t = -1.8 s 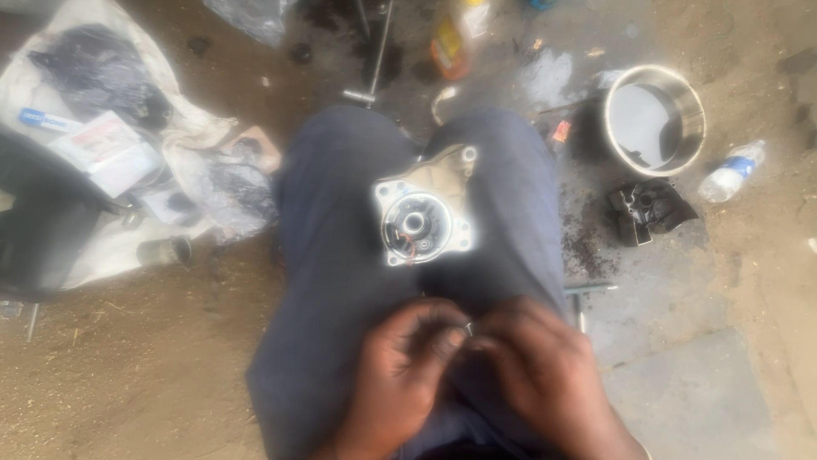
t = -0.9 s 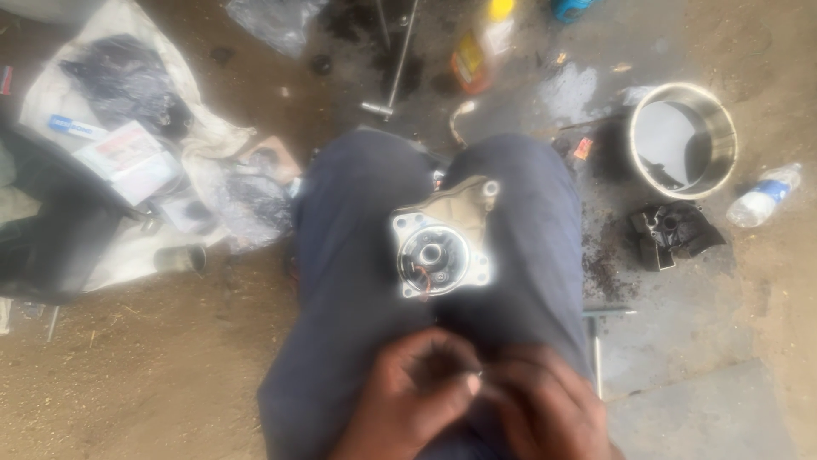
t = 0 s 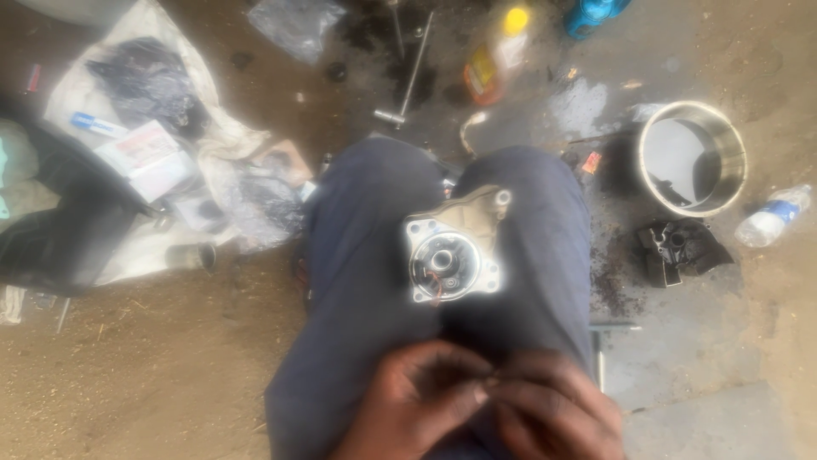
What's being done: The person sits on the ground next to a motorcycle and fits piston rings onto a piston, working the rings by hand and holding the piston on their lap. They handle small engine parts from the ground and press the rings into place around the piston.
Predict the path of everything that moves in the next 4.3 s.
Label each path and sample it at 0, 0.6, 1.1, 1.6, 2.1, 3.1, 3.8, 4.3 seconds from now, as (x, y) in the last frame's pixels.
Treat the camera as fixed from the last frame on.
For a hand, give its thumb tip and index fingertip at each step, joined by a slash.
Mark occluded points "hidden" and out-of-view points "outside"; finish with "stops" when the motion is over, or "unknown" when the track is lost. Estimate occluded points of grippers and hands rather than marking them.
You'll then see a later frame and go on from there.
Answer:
silver metal motor end housing: (453, 253) (448, 248) (438, 242) (450, 245) (450, 244) (455, 240) (457, 242) (464, 241)
left hand: (480, 392)/(484, 374) (425, 380)/(418, 339) (436, 318)/(386, 225) (429, 312)/(400, 248) (425, 312)/(405, 251) (430, 310)/(407, 247) (439, 316)/(410, 245) (447, 327)/(412, 247)
right hand: (494, 397)/(498, 382) (477, 305)/(463, 285) (468, 303)/(453, 277) (464, 316)/(458, 298) (463, 323)/(459, 300) (461, 311)/(458, 302) (463, 317)/(462, 299) (470, 313)/(477, 303)

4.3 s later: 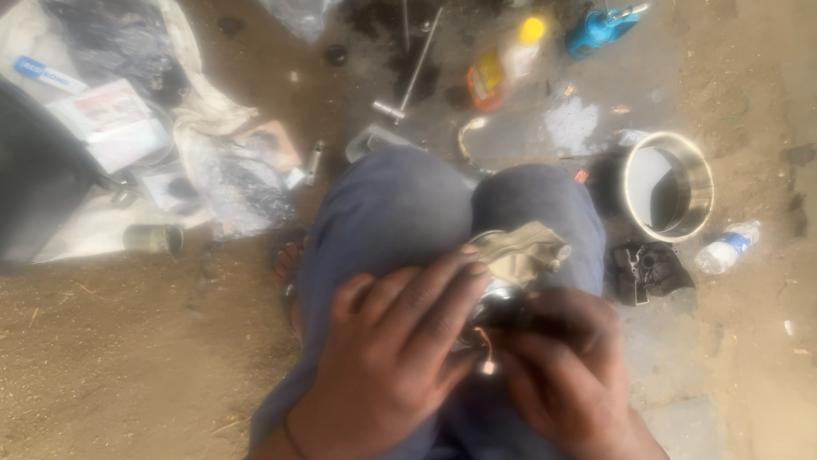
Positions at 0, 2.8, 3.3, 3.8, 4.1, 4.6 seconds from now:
silver metal motor end housing: (513, 267) hidden hidden (516, 298) stops
carbon brush with copper lead: hidden hidden hidden (634, 323) (669, 407) (622, 401)
right hand: (502, 341)/(517, 333) (444, 223)/(438, 221) (454, 200)/(459, 197) (653, 342)/(638, 343) (663, 393)/(627, 376) (644, 415)/(630, 392)

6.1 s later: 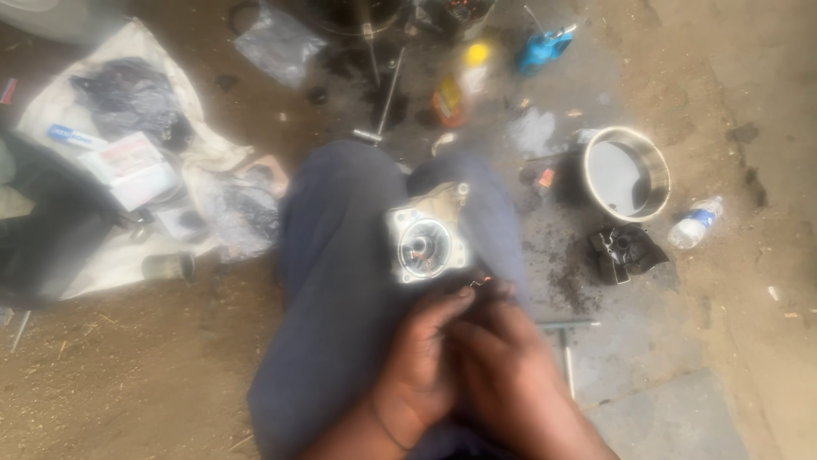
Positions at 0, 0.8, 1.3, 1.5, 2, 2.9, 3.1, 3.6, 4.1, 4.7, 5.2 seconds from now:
carbon brush with copper lead: (479, 284) (483, 283) (479, 284) (477, 284) (474, 285) (462, 278) (471, 285) (420, 287) (429, 296) (443, 310) outside
small silver screw: hidden (447, 343) (461, 317) (466, 307) (479, 283) (483, 275) (493, 272) (456, 373) hidden hidden hidden
left hand: (465, 296)/(494, 287) (465, 292)/(493, 275) (471, 295)/(486, 274) (474, 295)/(488, 275) (464, 288)/(471, 281) (470, 301)/(478, 284) (480, 306)/(487, 285) (445, 297)/(463, 297) (427, 414)/(428, 391) (429, 322)/(442, 293) outside/(424, 441)
right hand: (465, 348)/(452, 321) (497, 329)/(500, 308) (491, 306)/(497, 283) (497, 302)/(498, 282) (484, 306)/(490, 286) (494, 287)/(489, 265) (499, 283)/(497, 263) (480, 287)/(472, 272) (431, 319)/(432, 287) (462, 323)/(456, 291) (482, 376)/(468, 360)

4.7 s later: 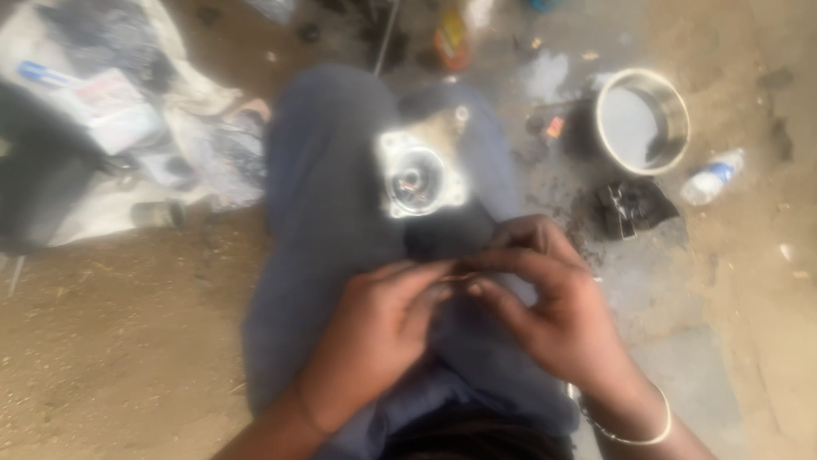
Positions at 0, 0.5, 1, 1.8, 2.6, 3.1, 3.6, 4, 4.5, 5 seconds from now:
carbon brush with copper lead: (454, 277) (438, 448) outside (428, 434) (435, 361) (441, 293) (470, 269) (481, 258) (502, 283) (526, 299)
small silver screw: hidden hidden hidden hidden hidden (497, 297) (510, 276) hidden hidden hidden
left hand: (438, 289)/(454, 259) (433, 450)/(428, 410) outside/(411, 435) (412, 425)/(413, 396) unknown
right hand: (474, 292)/(469, 257) (490, 348)/(477, 331) (471, 345)/(469, 327) (439, 314)/(439, 293) (442, 313)/(457, 314) (528, 317)/(542, 305) (533, 279)/(529, 262) (523, 273)/(520, 256) (501, 292)/(495, 281) (508, 310)/(502, 294)

